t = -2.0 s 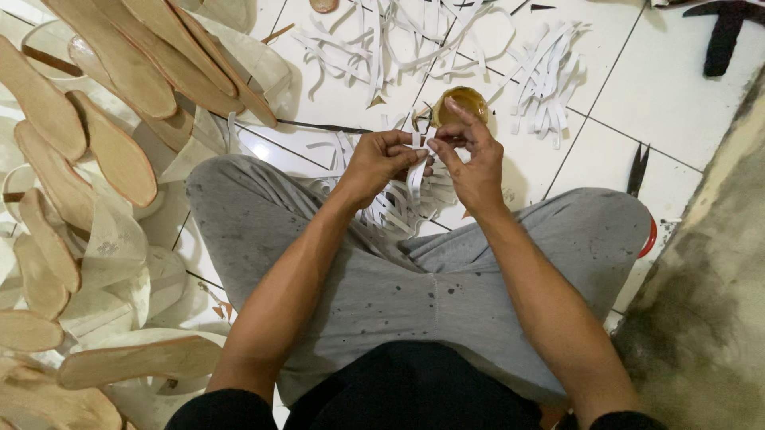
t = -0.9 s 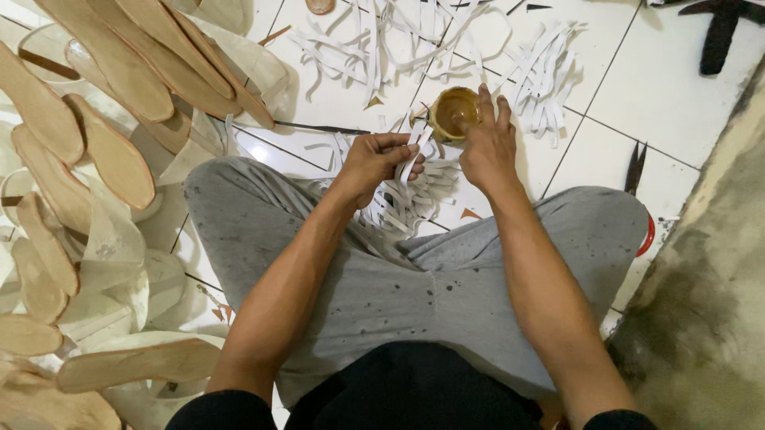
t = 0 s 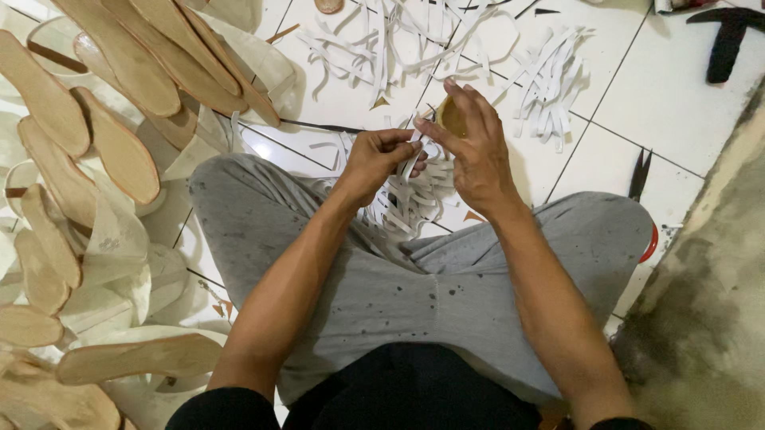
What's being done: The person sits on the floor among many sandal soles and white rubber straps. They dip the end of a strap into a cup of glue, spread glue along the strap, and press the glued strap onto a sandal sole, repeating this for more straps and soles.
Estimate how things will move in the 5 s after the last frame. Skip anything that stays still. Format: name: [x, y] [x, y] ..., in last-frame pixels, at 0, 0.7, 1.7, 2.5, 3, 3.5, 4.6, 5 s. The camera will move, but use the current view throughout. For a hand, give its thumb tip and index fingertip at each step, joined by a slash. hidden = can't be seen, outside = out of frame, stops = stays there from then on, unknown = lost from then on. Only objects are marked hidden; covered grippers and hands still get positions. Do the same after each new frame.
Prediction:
white rubber strap: [414, 146] [384, 136] [441, 138] [366, 132] [423, 129] [436, 129] [456, 141] [454, 138]
left hand: [414, 144]/[422, 136] [346, 98]/[322, 77] [421, 144]/[427, 126] [366, 133]/[380, 122] [410, 130]/[414, 117] [426, 146]/[427, 136] [422, 165]/[432, 144] [416, 167]/[434, 133]
right hand: [466, 149]/[424, 123] [417, 166]/[438, 106] [441, 146]/[479, 86] [473, 127]/[501, 86] [467, 131]/[485, 91] [444, 142]/[477, 87] [472, 129]/[521, 65] [460, 139]/[497, 77]

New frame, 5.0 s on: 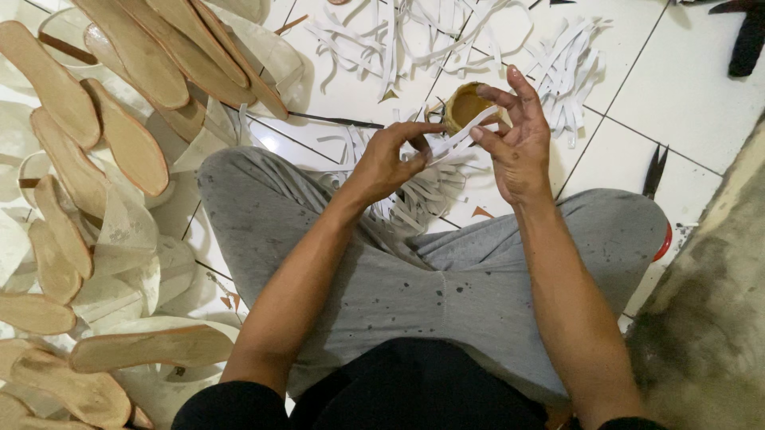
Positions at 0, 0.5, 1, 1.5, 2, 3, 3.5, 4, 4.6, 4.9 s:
white rubber strap: [464, 133] [465, 136] [462, 143] [457, 148] [465, 143] [446, 142] [419, 136] [422, 137] [430, 137] [418, 129]
left hand: [425, 161]/[444, 127] [429, 147]/[445, 151] [450, 177]/[465, 163] [448, 184]/[456, 169] [444, 184]/[451, 168] [442, 152]/[455, 140] [418, 132]/[425, 127] [422, 132]/[428, 120] [426, 139]/[431, 121] [412, 115]/[404, 88]
right hand: [471, 134]/[509, 70] [473, 128]/[524, 64] [479, 122]/[527, 66] [480, 121]/[527, 69] [488, 124]/[540, 63] [450, 141]/[491, 84] [497, 149]/[471, 115] [478, 144]/[437, 118] [482, 138]/[443, 118] [424, 155]/[479, 88]

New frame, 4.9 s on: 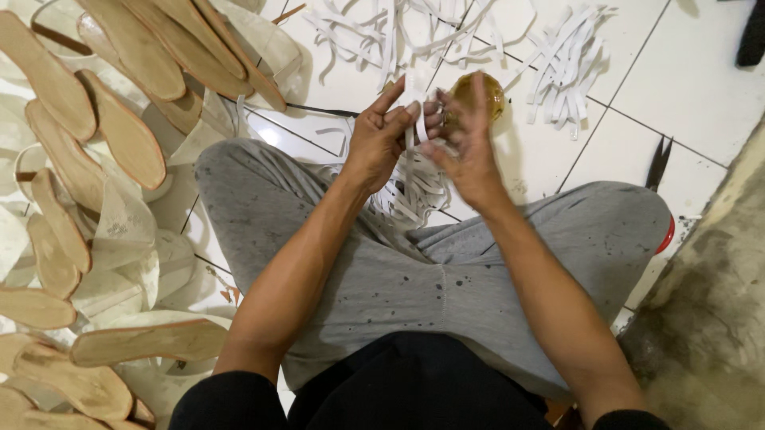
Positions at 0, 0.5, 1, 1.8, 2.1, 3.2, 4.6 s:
white rubber strap: [418, 119] [493, 119] [627, 79] stops
left hand: [412, 106]/[404, 77] [401, 112]/[376, 81] [413, 139]/[411, 110] [439, 133]/[445, 96] [437, 131]/[448, 95] [392, 66]/[382, 37] [395, 107]/[396, 83]
right hand: [424, 147]/[481, 77] [511, 96]/[601, 34] [662, 64]/[755, 27] [487, 152]/[532, 52] [483, 131]/[544, 46] [547, 83]/[549, 58] [509, 119]/[521, 77]

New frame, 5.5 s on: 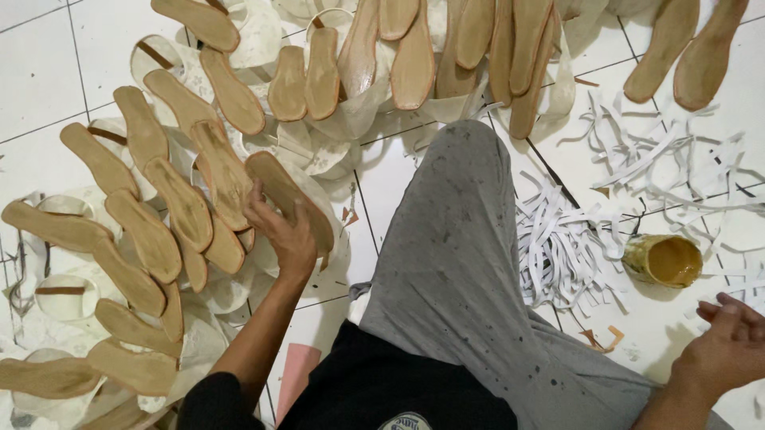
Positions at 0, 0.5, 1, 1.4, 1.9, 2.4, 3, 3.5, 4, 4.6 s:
tan sandal sole with white upper: [290, 201] [298, 200] [271, 201] [289, 186] [302, 202] stops
tan sandal sole with orange edge: [322, 73] [322, 73] [322, 73] [322, 73] [322, 73] [321, 67] [309, 44] [296, 52] [421, 109] [553, 194]
left hand: [299, 200]/[257, 178] [300, 202]/[265, 170] [275, 210]/[250, 185] [306, 205]/[278, 177] [306, 85]/[284, 64] [316, 71]/[301, 30] [296, 55]/outside [268, 54]/[305, 27] [381, 111]/[419, 66] [554, 167]/[578, 149]
right hand: [728, 315]/[724, 310] [739, 317]/[735, 308] [716, 313]/[752, 299] [712, 311]/[749, 296] [710, 308]/[744, 294] [698, 303]/[732, 293] [697, 302]/[729, 289] [684, 297]/[713, 285] [650, 275]/[697, 249] [541, 224]/[567, 183]

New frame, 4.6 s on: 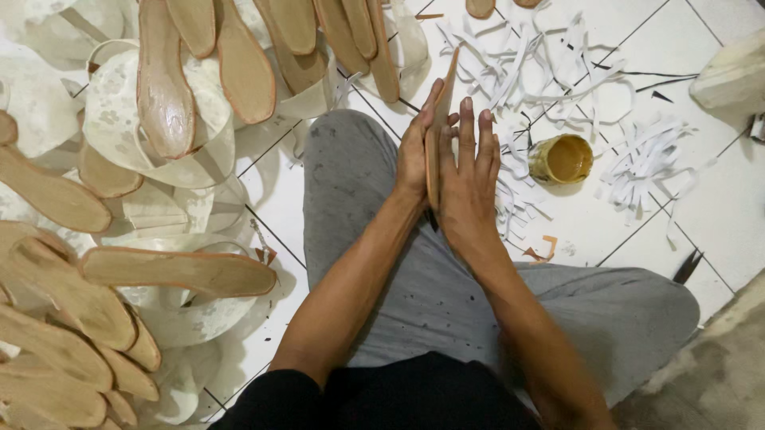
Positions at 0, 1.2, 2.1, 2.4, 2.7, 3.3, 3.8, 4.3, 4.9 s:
tan sandal sole with orange edge: [439, 134] [459, 143] [467, 146] [460, 142] [451, 140] [447, 137] [420, 136] [423, 144] [443, 142]
left hand: [427, 108]/[442, 79] [439, 120]/[477, 97] [439, 123]/[483, 110] [431, 125]/[472, 103] [427, 121]/[459, 93] [414, 110]/[454, 83] [400, 127]/[413, 90] [402, 135]/[420, 99] [415, 134]/[442, 97]
right hand: [437, 171]/[442, 122] [477, 183]/[453, 178] [477, 178]/[453, 169] [472, 175]/[448, 161] [509, 194]/[467, 194] [650, 170]/[555, 145] [410, 182]/[444, 144] [419, 194]/[435, 162] [436, 199]/[440, 165]

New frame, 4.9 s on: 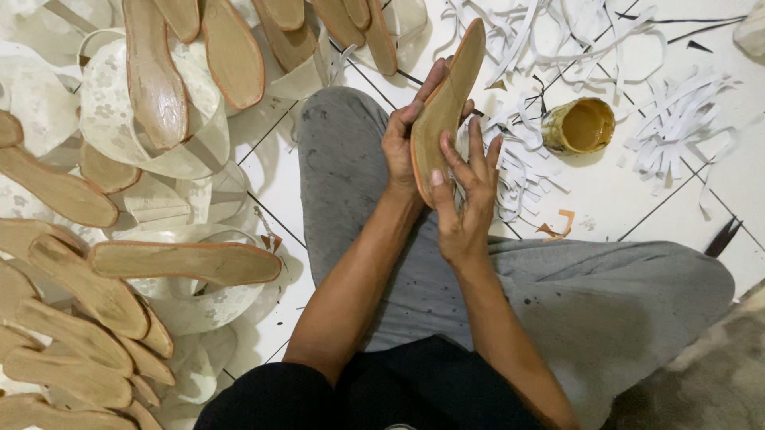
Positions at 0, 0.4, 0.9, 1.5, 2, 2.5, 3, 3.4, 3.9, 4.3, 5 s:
tan sandal sole with orange edge: [446, 112] [446, 117] [458, 121] [466, 124] [452, 119] [464, 125] [475, 133] [466, 128] [473, 121] [477, 128] [495, 159]
left hand: [415, 105]/[444, 62] [413, 107]/[448, 64] [431, 105]/[468, 67] [438, 104]/[479, 70] [414, 86]/[465, 59] [443, 99]/[474, 68] [464, 114]/[498, 83] [461, 111]/[491, 67] [456, 107]/[485, 63] [456, 117]/[491, 79] [483, 129]/[528, 120]
right hand: [438, 174]/[442, 137] [473, 180]/[443, 139] [513, 156]/[504, 117] [596, 156]/[534, 110] [635, 165]/[538, 116] [572, 158]/[538, 89] [467, 117]/[523, 59] [459, 162]/[480, 96] [657, 130]/[579, 82] [642, 141]/[573, 76] [584, 115]/[537, 109]

